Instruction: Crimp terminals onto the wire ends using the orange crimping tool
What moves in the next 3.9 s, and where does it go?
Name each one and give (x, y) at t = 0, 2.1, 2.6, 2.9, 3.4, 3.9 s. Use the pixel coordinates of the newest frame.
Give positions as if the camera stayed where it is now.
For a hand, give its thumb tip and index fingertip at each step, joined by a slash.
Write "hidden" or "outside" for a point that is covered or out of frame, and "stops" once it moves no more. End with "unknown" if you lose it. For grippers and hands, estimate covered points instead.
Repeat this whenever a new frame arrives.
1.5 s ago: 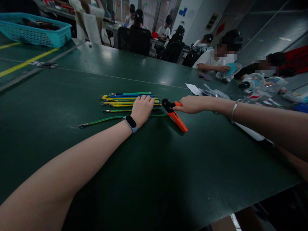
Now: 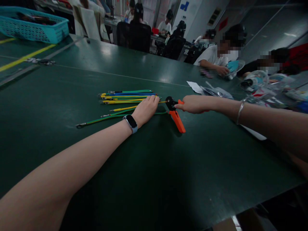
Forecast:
green-yellow wire with ring terminal: (139, 106) (144, 104) (144, 105) (143, 105) (131, 110) (134, 109)
left hand: (154, 103)/(156, 103) (154, 101)/(160, 102) (156, 103)/(161, 102) (157, 103)/(160, 102) (146, 104)/(150, 101) (156, 104)/(153, 105)

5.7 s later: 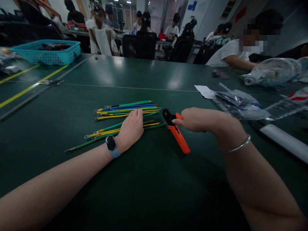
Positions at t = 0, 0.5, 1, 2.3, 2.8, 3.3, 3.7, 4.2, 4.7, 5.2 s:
green-yellow striped wire: hidden hidden hidden hidden hidden (127, 116) (127, 115) (128, 118) (134, 120) (133, 119)
left hand: (139, 120)/(144, 118) (143, 120)/(148, 118) (145, 121)/(150, 119) (144, 121)/(150, 119) (141, 119)/(148, 115) (144, 115)/(143, 116) (140, 115)/(140, 114) stops

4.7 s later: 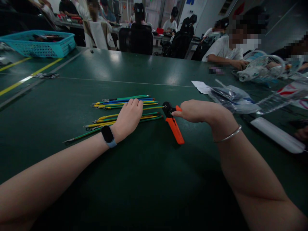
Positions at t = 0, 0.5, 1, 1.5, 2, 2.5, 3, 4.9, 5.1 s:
green-yellow striped wire: (132, 112) (132, 112) (130, 110) (129, 108) (129, 109) (126, 111) (128, 110) (143, 107) (131, 102)
left hand: (137, 109)/(140, 109) (138, 109)/(142, 109) (139, 108)/(142, 108) (142, 107)/(145, 108) (140, 108)/(144, 108) (140, 110)/(143, 108) (141, 110)/(145, 109) (147, 108)/(156, 104) (136, 102)/(146, 96)

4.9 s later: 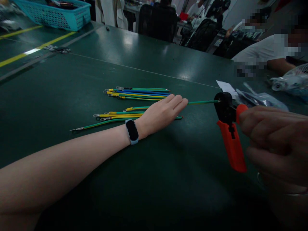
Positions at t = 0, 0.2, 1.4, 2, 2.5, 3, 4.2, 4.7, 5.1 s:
orange crimping tool: hidden hidden (210, 124) (206, 123) (206, 123) (206, 123) (206, 123) (214, 134) (214, 135)
green-yellow striped wire: (168, 105) (153, 95) (143, 111) (143, 111) (143, 111) (143, 111) (143, 111) hidden hidden
yellow wire with ring terminal: (140, 99) (140, 99) (146, 98) (148, 103) (154, 101) (156, 102) (155, 103) (149, 103) (140, 109)
left hand: (172, 106)/(182, 103) (159, 96)/(171, 90) (161, 99)/(160, 99) (158, 101)/(158, 102) (165, 104)/(167, 104) (169, 105)/(172, 106) (167, 105)/(173, 104) (158, 105)/(166, 103) (157, 104)/(159, 104)

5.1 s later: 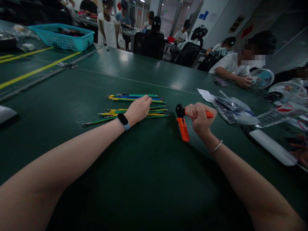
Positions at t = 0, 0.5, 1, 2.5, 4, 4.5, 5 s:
yellow-green wire with dark terminal: (136, 100) (139, 100) (139, 102) (145, 105) (147, 105) (146, 104) (141, 99)
left hand: (149, 104)/(151, 104) (152, 102)/(152, 102) (152, 103)/(151, 106) (157, 109)/(156, 109) (159, 108)/(158, 108) (155, 107)/(157, 107) (152, 101)/(156, 102)
right hand: (196, 102)/(197, 118) (195, 104)/(195, 119) (196, 104)/(195, 118) (196, 104)/(195, 118) (192, 109)/(191, 121) (194, 101)/(195, 117) (193, 104)/(194, 119)

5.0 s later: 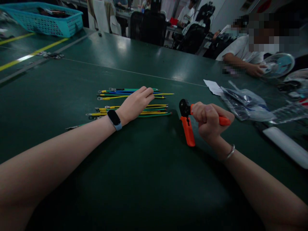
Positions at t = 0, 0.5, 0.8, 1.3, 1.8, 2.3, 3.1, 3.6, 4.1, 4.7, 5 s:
yellow-green wire with dark terminal: (136, 96) (134, 101) (135, 104) (134, 106) stops
green wire with yellow ends: (131, 96) (131, 96) (131, 96) (131, 96) (132, 97) (137, 98) (141, 98) (141, 98) (143, 101) (142, 100) (145, 101)
left hand: (149, 99)/(154, 99) (146, 99)/(151, 95) (147, 100)/(150, 96) (148, 99)/(148, 97) (149, 99)/(148, 101) (149, 100)/(153, 100) (154, 105)/(162, 105) (154, 105)/(162, 104) (152, 105)/(160, 105) (153, 106)/(162, 105) (156, 108)/(165, 105)

